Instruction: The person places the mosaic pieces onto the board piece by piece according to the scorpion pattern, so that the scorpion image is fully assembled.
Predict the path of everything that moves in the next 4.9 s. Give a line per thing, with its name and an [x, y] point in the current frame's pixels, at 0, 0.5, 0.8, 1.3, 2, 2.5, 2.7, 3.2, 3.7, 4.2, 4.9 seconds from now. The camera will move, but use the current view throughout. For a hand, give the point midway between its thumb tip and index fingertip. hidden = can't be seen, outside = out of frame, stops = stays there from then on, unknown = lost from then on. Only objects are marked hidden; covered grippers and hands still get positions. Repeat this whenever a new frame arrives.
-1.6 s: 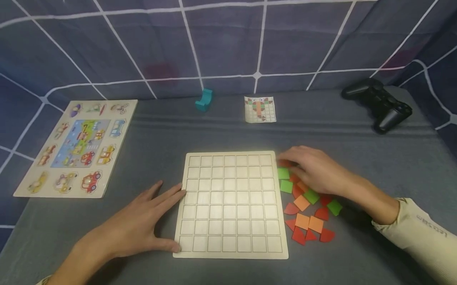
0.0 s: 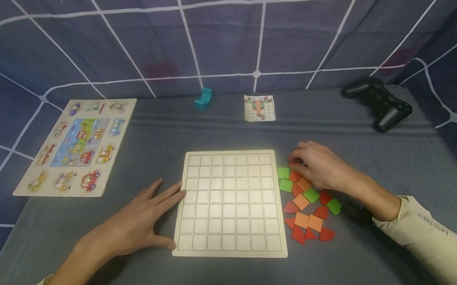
red quarter-circle tile: [283, 164] [274, 166] [268, 167] [232, 171] [194, 172] stops
right hand: [289, 167] [281, 164] [265, 169] [228, 172] [193, 173] [190, 172] [189, 173] [193, 173] [200, 171] [249, 172] [292, 180]

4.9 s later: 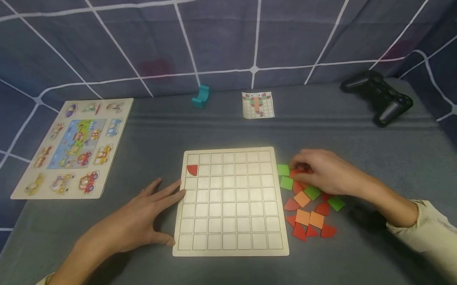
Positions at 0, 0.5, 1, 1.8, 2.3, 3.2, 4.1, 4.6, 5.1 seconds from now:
red quarter-circle tile: [296, 173] [296, 171] [296, 169] [298, 166] [299, 168] [235, 157] [202, 157] stops
right hand: [292, 177] [292, 177] [294, 171] [293, 169] [292, 170] [229, 156] [197, 157] [200, 156] [201, 157]

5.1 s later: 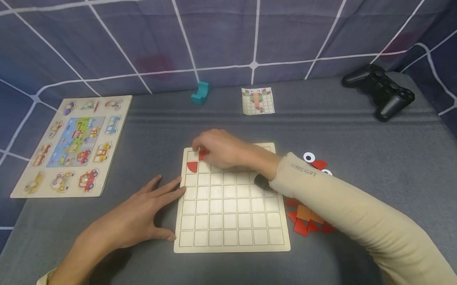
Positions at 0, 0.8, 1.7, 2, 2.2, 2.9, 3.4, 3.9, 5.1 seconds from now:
green square tile: hidden hidden [284, 165] [284, 165] [284, 165] [277, 164] [242, 167] [209, 166] [204, 165]
right hand: [201, 155] [252, 157] [285, 167] [285, 168] [285, 167] [277, 168] [245, 170] [204, 160] [210, 168]

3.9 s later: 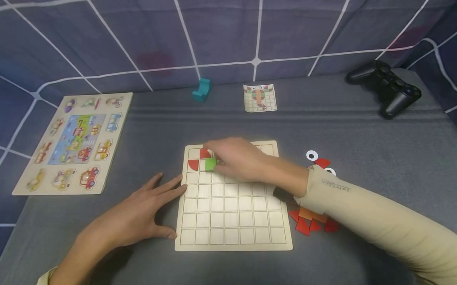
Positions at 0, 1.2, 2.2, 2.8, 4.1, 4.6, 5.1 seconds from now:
red quarter-circle tile: hidden hidden hidden hidden [303, 181] [303, 181] [283, 175]
right hand: [206, 159] [211, 166] [233, 163] [276, 175] [296, 185] [298, 184] [279, 180]

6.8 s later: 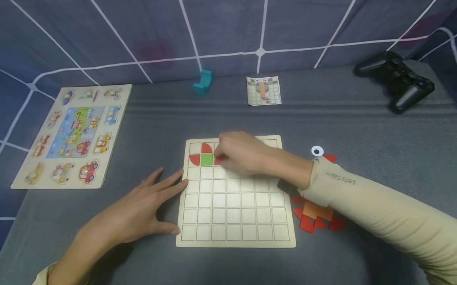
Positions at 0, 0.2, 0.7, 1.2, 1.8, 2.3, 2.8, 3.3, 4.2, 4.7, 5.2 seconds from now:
round white eye tile: [317, 150] [317, 150] [317, 150] [317, 150] [317, 150] [316, 151] [308, 145] [270, 145] [220, 147] stops
right hand: [218, 164] [219, 163] [225, 159] [273, 155] [313, 150] [314, 154] [305, 147] [266, 145] [216, 150] stops

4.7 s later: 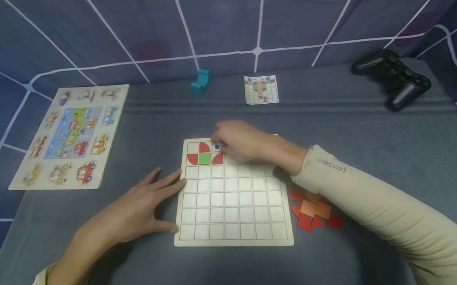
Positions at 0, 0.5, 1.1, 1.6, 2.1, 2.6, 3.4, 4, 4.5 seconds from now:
orange square tile: [319, 168] [319, 168] [319, 168] [319, 168] [321, 167] [323, 170] [320, 168] [274, 156] [234, 159]
right hand: [215, 147] [216, 147] [246, 153] [300, 169] [316, 171] [318, 174] [318, 171] [272, 163] [236, 163]

